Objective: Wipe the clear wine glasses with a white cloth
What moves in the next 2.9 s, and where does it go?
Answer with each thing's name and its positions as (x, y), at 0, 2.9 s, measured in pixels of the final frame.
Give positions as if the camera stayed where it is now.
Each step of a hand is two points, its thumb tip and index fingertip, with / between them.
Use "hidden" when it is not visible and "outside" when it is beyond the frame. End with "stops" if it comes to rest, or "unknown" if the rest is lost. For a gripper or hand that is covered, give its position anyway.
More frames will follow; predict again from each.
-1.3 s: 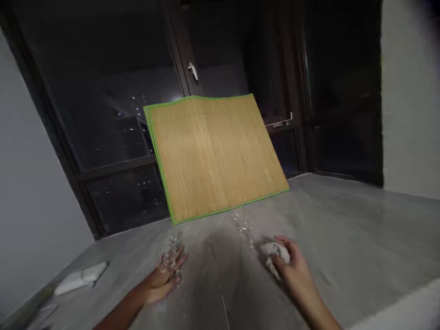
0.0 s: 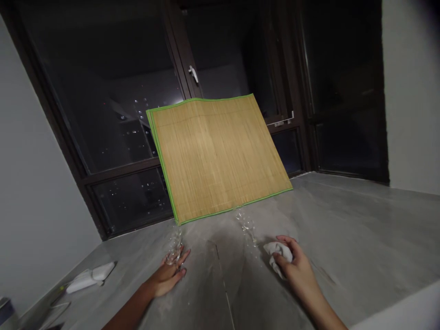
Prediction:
clear wine glass: (172, 260) (164, 273)
left hand: (185, 270)/(188, 252) (258, 238)/(252, 227)

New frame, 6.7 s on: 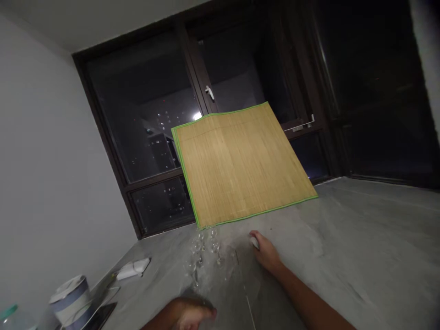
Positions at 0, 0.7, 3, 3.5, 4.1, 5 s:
white cloth: (254, 242) (255, 242) (256, 242) (255, 239) (245, 240) (251, 232)
clear wine glass: (192, 273) (192, 273) (206, 269) (239, 241) (241, 241) (243, 241)
right hand: (259, 248)/(250, 235) (258, 247)/(250, 235) (259, 248)/(256, 220) (254, 245)/(258, 219) (248, 245)/(245, 222) (257, 232)/(256, 220)

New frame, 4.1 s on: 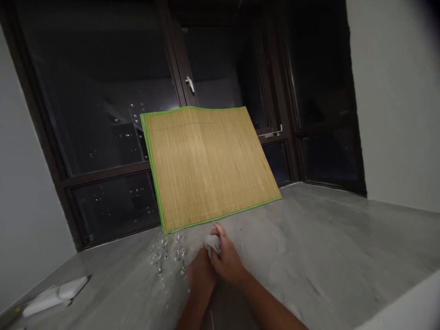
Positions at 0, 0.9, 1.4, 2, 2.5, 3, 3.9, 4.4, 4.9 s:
white cloth: (212, 244) (220, 235) (214, 251) (213, 257) (217, 248) (223, 251) (233, 255) (232, 243) (230, 229)
clear wine glass: (208, 245) (210, 245) (210, 252) (211, 253) (212, 254) (206, 247) (229, 231) (228, 228) (228, 228)
clear wine glass: (180, 258) (180, 258) (180, 258) (180, 258) (180, 258) (180, 258) (177, 255) (177, 255) (191, 248)
right hand: (215, 249)/(214, 223) (226, 234)/(226, 220) (218, 246)/(212, 227) (209, 246)/(211, 230) (216, 233)/(220, 222) (212, 251)/(215, 229) (231, 238)/(238, 227) (233, 245)/(243, 225) (231, 234)/(240, 215)

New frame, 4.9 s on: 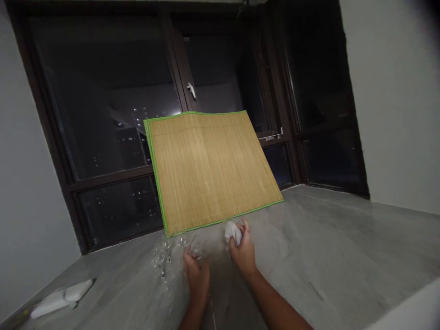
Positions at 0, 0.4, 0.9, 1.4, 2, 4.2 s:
white cloth: (232, 233) (214, 253) (221, 241) (212, 255) (212, 251) (236, 230)
clear wine glass: (195, 252) (202, 259) (211, 258) (205, 258) (206, 257) hidden
left hand: (202, 258)/(190, 246) (207, 262)/(201, 248) (214, 261)/(208, 246) (206, 265)/(200, 248) (208, 259)/(200, 247) unknown
right hand: (233, 238)/(242, 218) (216, 261)/(210, 234) (227, 245)/(226, 224) (217, 269)/(212, 235) (220, 260)/(215, 231) (238, 228)/(248, 216)

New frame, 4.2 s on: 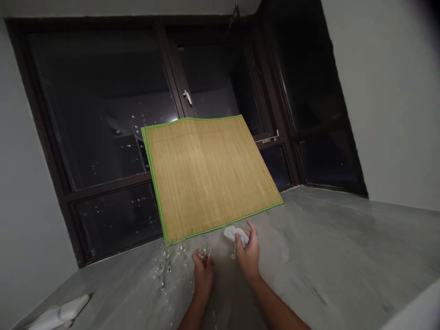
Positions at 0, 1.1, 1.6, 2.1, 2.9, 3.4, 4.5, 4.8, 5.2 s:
white cloth: (236, 236) (227, 245) (224, 249) (210, 271) (210, 272) (211, 268) (213, 258) (214, 258) (220, 251)
clear wine glass: (159, 273) (159, 273) (160, 272) (203, 265) (204, 267) (206, 268) (204, 266) (206, 266) (206, 263)
right hand: (238, 233)/(247, 221) (230, 244)/(231, 229) (228, 249)/(226, 233) (210, 267)/(207, 248) (211, 278)/(209, 246) (211, 278)/(209, 250) (210, 260)/(214, 241) (216, 259)/(214, 243) (222, 253)/(221, 238)

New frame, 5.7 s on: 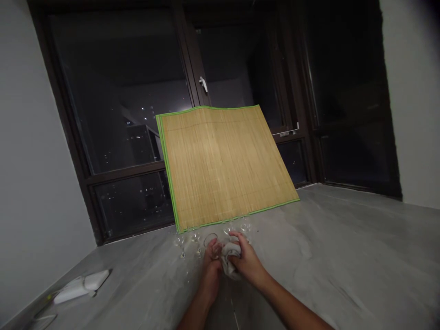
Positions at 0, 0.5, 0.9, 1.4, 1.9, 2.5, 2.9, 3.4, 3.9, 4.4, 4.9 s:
white cloth: (231, 257) (240, 242) (228, 260) (222, 286) (235, 267) (238, 264) (237, 266) (235, 267) (231, 250) (234, 241) (231, 252)
clear wine glass: (212, 245) (222, 242) (221, 245) (229, 251) (246, 245) (251, 241) (251, 236) stops
clear wine glass: (196, 241) (196, 241) (196, 241) (196, 241) (198, 242) (202, 246) (207, 247) (213, 249) (220, 251) (223, 247) (222, 249)
left hand: (222, 260)/(219, 240) (230, 256)/(229, 247) (224, 260)/(226, 263) (199, 251)/(193, 242) (203, 250)/(196, 242) (207, 247)/(200, 246) (211, 245)/(206, 243) unknown
right hand: (232, 258)/(229, 234) (239, 241)/(245, 225) (232, 262)/(228, 241) (229, 283)/(218, 264) (244, 266)/(236, 249) (248, 262)/(239, 243) (247, 264)/(236, 246) (243, 262)/(232, 242) (238, 252)/(228, 234) (243, 249)/(233, 230) (236, 257)/(228, 231)

